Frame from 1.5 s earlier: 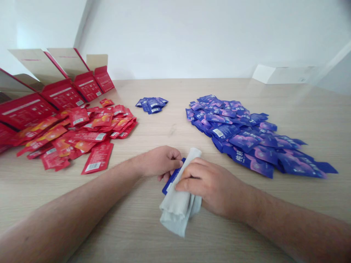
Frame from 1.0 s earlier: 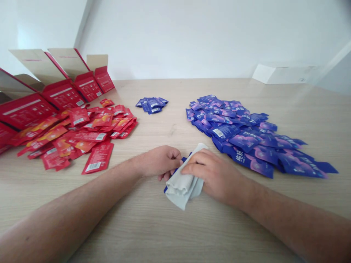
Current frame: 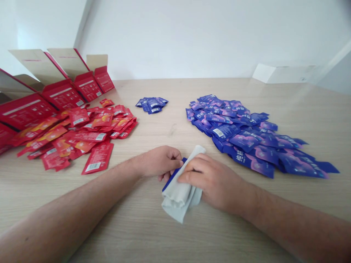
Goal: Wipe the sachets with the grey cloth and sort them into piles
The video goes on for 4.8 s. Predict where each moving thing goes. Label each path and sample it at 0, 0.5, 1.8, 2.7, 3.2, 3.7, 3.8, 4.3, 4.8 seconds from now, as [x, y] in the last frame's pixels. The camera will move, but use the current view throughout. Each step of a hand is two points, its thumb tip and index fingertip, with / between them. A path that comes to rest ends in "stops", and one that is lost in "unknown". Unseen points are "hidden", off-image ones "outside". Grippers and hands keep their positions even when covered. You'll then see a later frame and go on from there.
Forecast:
grey cloth: [183, 187] [182, 186] [181, 192] [182, 188] [180, 196] [185, 180] [181, 191] [181, 190] [184, 183]

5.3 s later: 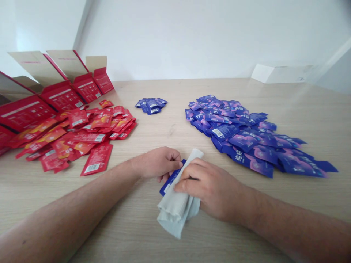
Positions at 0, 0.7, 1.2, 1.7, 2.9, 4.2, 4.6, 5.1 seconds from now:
grey cloth: [179, 196] [178, 201] [182, 187] [184, 184] [186, 176] [177, 197] [174, 205] [189, 174]
blue sachet: [172, 180] [172, 181] [173, 178] [174, 182] [175, 187] [174, 180] [175, 179] [177, 187]
right hand: [185, 192]/[178, 190] [184, 196]/[177, 194] [186, 188]/[179, 185] [188, 185]/[180, 182] [197, 174]/[184, 174] [184, 194]/[174, 190] [180, 202]/[171, 199] [195, 174]/[185, 171]

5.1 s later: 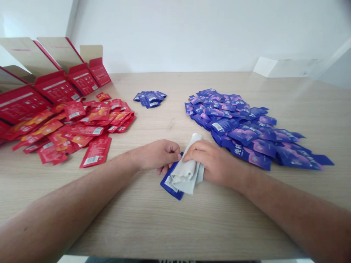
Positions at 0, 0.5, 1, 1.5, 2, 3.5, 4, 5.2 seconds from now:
grey cloth: [188, 167] [190, 163] [177, 195] [186, 167] [186, 166] [187, 167] [187, 168] [180, 181]
blue sachet: [175, 178] [176, 177] [172, 171] [158, 121] [146, 95] [143, 103] stops
blue sachet: [189, 108] [189, 108] [189, 108] [189, 108] [189, 108] hidden [172, 133] [174, 166]
left hand: [183, 159]/[179, 163] [185, 159]/[179, 164] [183, 158]/[179, 162] [156, 113]/[153, 118] [142, 88]/[141, 91] unknown
right hand: [194, 166]/[184, 164] [198, 163]/[186, 161] [181, 192]/[172, 189] [195, 160]/[184, 156] [193, 163]/[183, 158] [195, 164]/[185, 159] [196, 161]/[186, 155] [185, 176]/[177, 174]

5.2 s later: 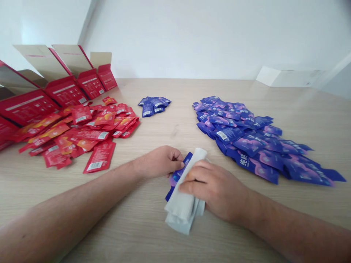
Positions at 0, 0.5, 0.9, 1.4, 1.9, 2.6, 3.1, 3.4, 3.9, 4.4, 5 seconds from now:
grey cloth: [185, 193] [191, 175] [191, 175] [187, 187] [189, 178] [191, 175] [187, 185] [187, 187] [191, 177] [187, 188] [188, 187]
right hand: [190, 187]/[182, 184] [194, 178]/[185, 174] [194, 178]/[186, 174] [192, 183]/[185, 179] [194, 178]/[185, 174] [193, 178]/[186, 175] [192, 182]/[185, 179] [191, 184]/[185, 179] [193, 180]/[186, 176] [191, 185]/[185, 182] [192, 184]/[185, 180]

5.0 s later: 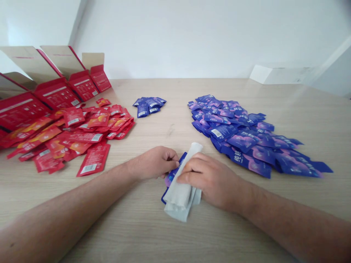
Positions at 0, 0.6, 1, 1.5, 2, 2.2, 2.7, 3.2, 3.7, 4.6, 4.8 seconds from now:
grey cloth: [183, 186] [184, 180] [182, 187] [185, 175] [181, 187] [184, 177] [181, 186] [185, 176] [182, 185] [183, 179] [182, 184]

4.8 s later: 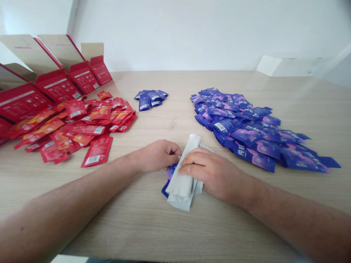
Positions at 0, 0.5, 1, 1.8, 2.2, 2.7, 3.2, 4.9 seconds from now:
grey cloth: [184, 176] [189, 165] [176, 186] [179, 176] [185, 169] [187, 173] [186, 171] [218, 131]
blue sachet: [174, 172] [175, 173] [177, 171] [179, 168] [179, 169] [176, 175] [178, 165] [174, 134]
left hand: [180, 161]/[179, 166] [179, 161]/[179, 166] [183, 159]/[180, 163] [182, 157]/[180, 162] [183, 157]/[180, 162] [183, 161]/[181, 165] [183, 155]/[179, 159] [170, 135]/[167, 138]
right hand: [189, 173]/[180, 171] [192, 169]/[183, 166] [182, 183]/[175, 179] [181, 179]/[173, 174] [188, 172]/[179, 168] [194, 167]/[183, 165] [192, 172]/[184, 167] [209, 129]/[206, 122]

